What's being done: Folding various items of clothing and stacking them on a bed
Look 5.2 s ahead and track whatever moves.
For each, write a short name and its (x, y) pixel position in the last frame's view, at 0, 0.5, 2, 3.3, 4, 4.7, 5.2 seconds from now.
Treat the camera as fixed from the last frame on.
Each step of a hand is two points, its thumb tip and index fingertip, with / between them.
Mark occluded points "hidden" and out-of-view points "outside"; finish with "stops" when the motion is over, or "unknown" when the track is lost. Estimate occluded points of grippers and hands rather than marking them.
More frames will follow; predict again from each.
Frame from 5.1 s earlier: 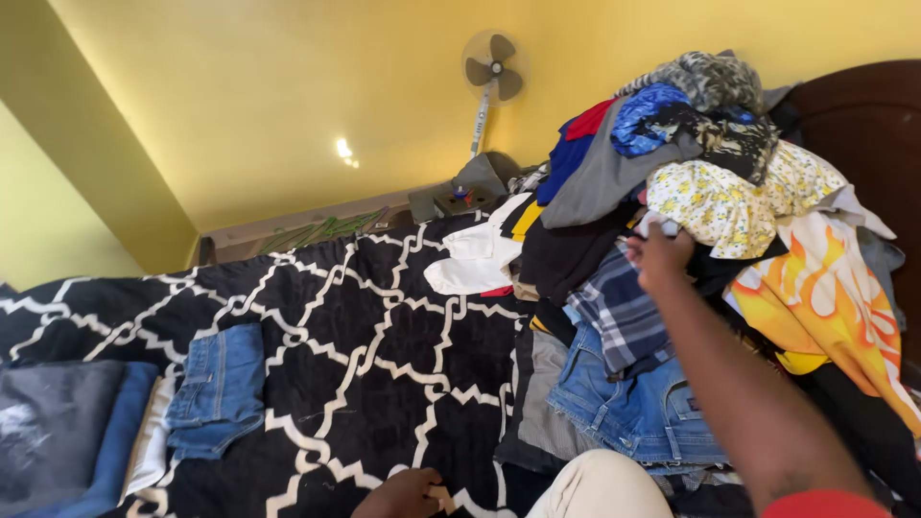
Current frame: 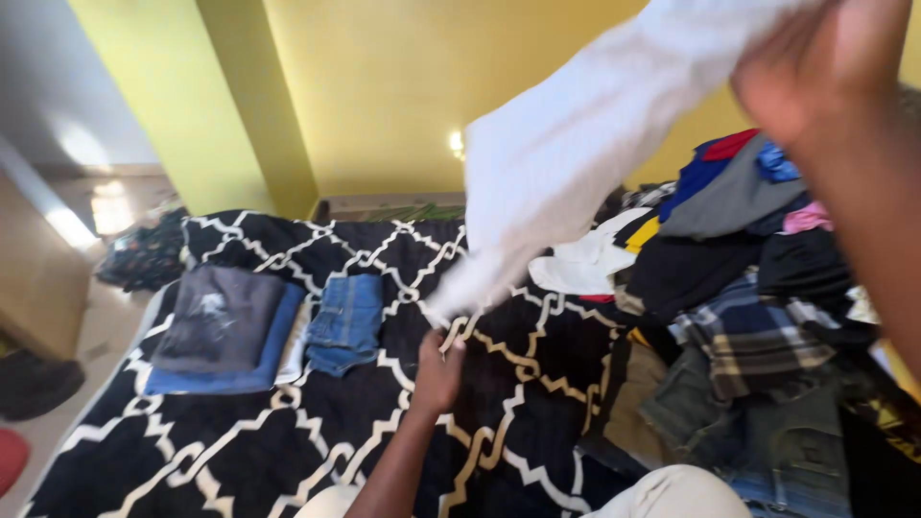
light grey printed T-shirt: (583, 137) (560, 340) (535, 380) (521, 407) (527, 404) (523, 402) (522, 392)
left hand: (458, 341)/(442, 328) (435, 332)/(407, 312) (488, 394)/(484, 385) (444, 402)/(451, 367) (493, 408)/(492, 391) (487, 385)/(488, 368) (482, 360)/(474, 358)
right hand: outside (570, 229)/(558, 228) (618, 316)/(613, 304) (578, 358)/(558, 352) (577, 345)/(580, 334) (589, 340)/(592, 333) (581, 344)/(567, 328)

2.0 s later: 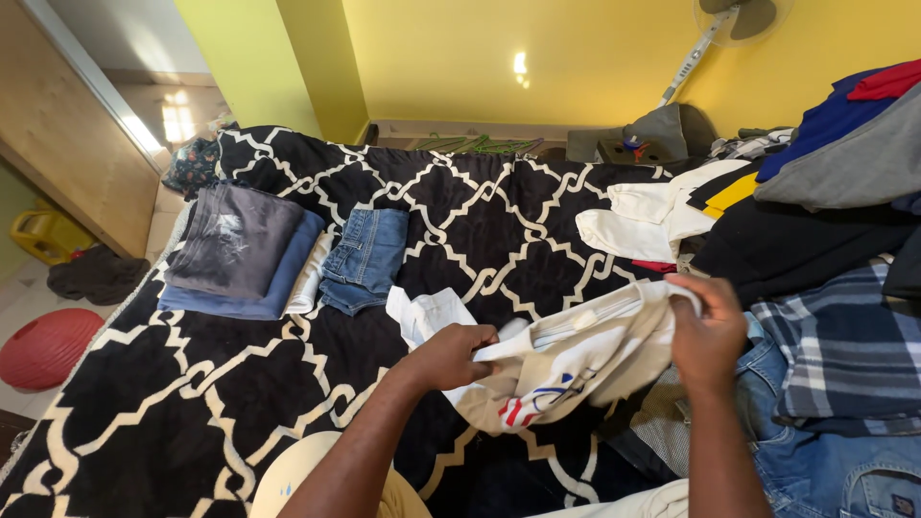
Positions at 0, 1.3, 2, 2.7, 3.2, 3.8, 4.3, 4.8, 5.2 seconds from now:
light grey printed T-shirt: (554, 360) (535, 383) (542, 381) (537, 380) (535, 373) (506, 371) (493, 373) stops
left hand: (496, 366)/(494, 355) (452, 361)/(465, 324) (503, 378)/(506, 359) (496, 357)/(500, 338) (492, 330)/(485, 325) (509, 323)/(496, 339) (511, 334)/(508, 347) stops
right hand: (674, 299)/(669, 284) (611, 341)/(589, 330) (613, 325)/(619, 313) (630, 320)/(635, 312) (617, 328)/(603, 305) (531, 330)/(540, 331) (526, 338)/(521, 343) (527, 339)/(527, 344) (528, 339)/(526, 350)

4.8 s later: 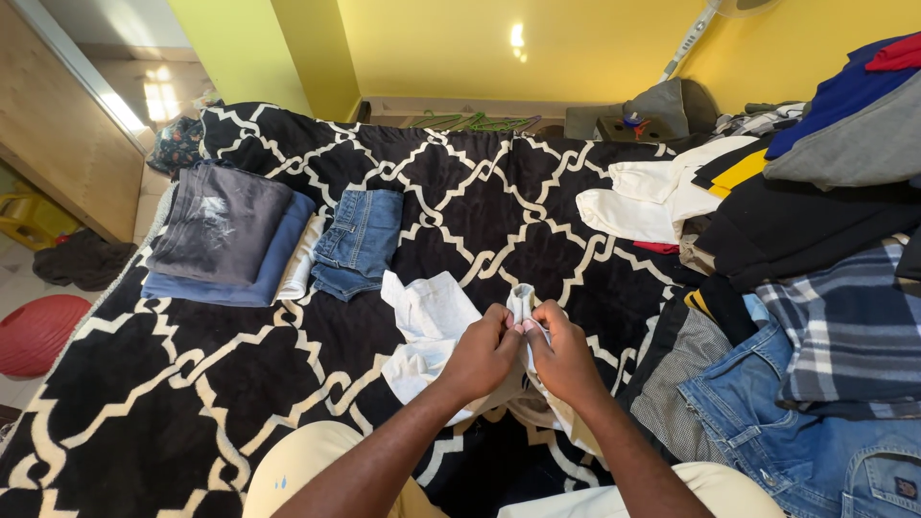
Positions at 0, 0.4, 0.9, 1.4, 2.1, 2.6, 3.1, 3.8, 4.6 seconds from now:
light grey printed T-shirt: (497, 360) (495, 360) (499, 360) (519, 379) (508, 374) (505, 372) (497, 363) (469, 336) (481, 331)
left hand: (517, 329)/(513, 335) (517, 327)/(513, 336) (511, 337)/(519, 333) (524, 348)/(536, 306) (519, 311)/(515, 296) (509, 345)/(501, 317) (499, 299)/(485, 284) (433, 256)/(423, 262) (452, 266)/(436, 258)
right hand: (531, 327)/(531, 331) (532, 327)/(531, 338) (525, 336)/(527, 329) (568, 315)/(552, 302) (534, 328)/(520, 313) (551, 313)/(530, 306) (535, 334)/(535, 303) (533, 358)/(523, 367) (546, 324)/(558, 329)

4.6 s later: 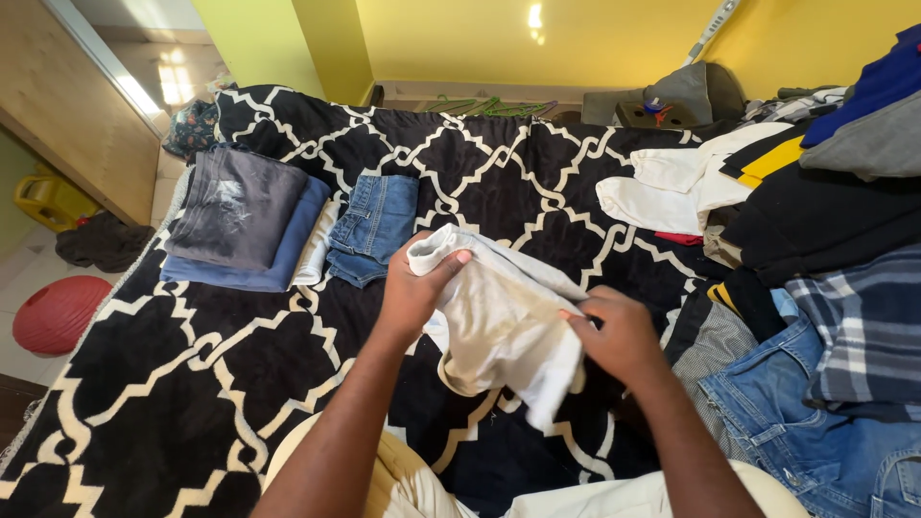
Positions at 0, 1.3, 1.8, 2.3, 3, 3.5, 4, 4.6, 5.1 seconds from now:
light grey printed T-shirt: (501, 324) (481, 326) (485, 320) (501, 303) (492, 305) (491, 305) (505, 299) (510, 315) (517, 302)
left hand: (473, 257)/(456, 248) (452, 261)/(453, 239) (446, 257)/(446, 239) (433, 234)/(426, 227) (425, 234)/(420, 225) (429, 233)/(423, 228) (445, 242)/(432, 238) (463, 280)/(461, 265) (429, 262)/(426, 247)
right hand: (567, 317)/(579, 323) (559, 332)/(558, 327) (581, 325)/(588, 324) (628, 297)/(636, 285) (628, 308)/(631, 295) (621, 303)/(621, 294) (651, 281)/(661, 274) (635, 305)/(639, 294) (660, 272)/(664, 262)

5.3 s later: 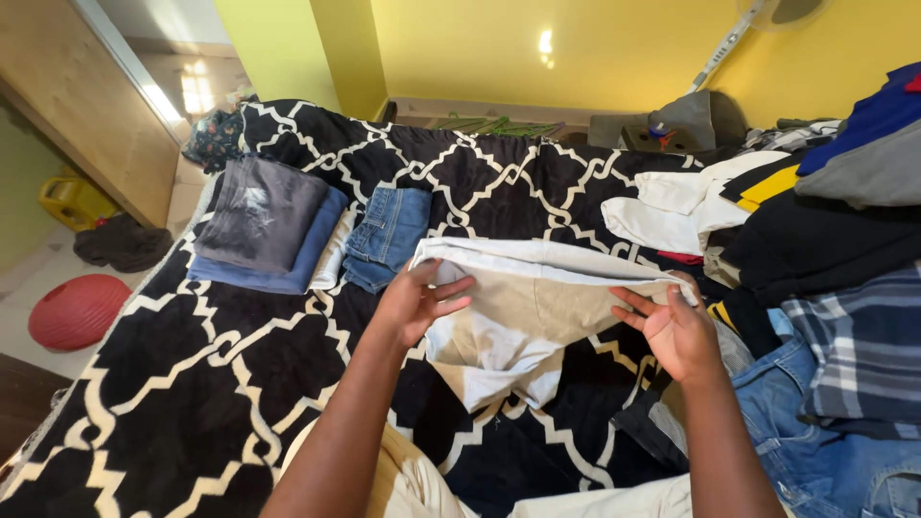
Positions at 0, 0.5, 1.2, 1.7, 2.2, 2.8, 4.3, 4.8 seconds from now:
light grey printed T-shirt: (525, 309) (567, 208) (667, 114) (599, 226) (699, 28) (530, 349) (523, 318) (523, 321)
left hand: (439, 267)/(439, 255) (438, 177)/(430, 145) outside outside (500, 18)/outside (441, 457)/(448, 446) (524, 392)/(540, 353) (517, 345)/(488, 332)
right hand: (672, 284)/(671, 280) (845, 167)/(801, 139) outside outside outside (656, 458)/(641, 449) (562, 356)/(556, 343) (549, 376)/(546, 367)

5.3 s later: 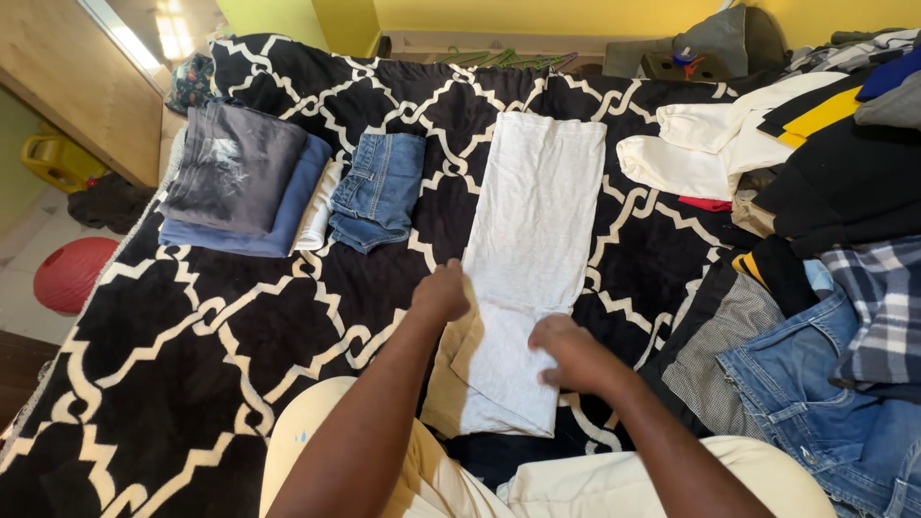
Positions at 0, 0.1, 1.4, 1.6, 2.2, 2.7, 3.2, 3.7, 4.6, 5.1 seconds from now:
light grey printed T-shirt: (524, 273) (522, 274) (542, 327) (546, 292) (537, 250) (536, 243) (537, 250) (539, 257) (528, 293) (527, 306)
left hand: (464, 302)/(456, 272) (458, 304)/(447, 283) (475, 441)/(477, 401) (479, 352)/(490, 364) (482, 277)/(465, 269) (479, 300)/(470, 294) (479, 313)/(473, 304) (481, 312)/(461, 294) (462, 373)/(456, 368) (506, 301)/(482, 306)
right hand: (542, 378)/(536, 352) (535, 403)/(539, 378) (604, 436)/(627, 421) (624, 364)/(628, 345) (575, 293)/(588, 287) (566, 303)/(575, 299) (567, 320)/(585, 306) (567, 314)/(600, 297) (570, 367)/(580, 359) (571, 312)/(577, 313)

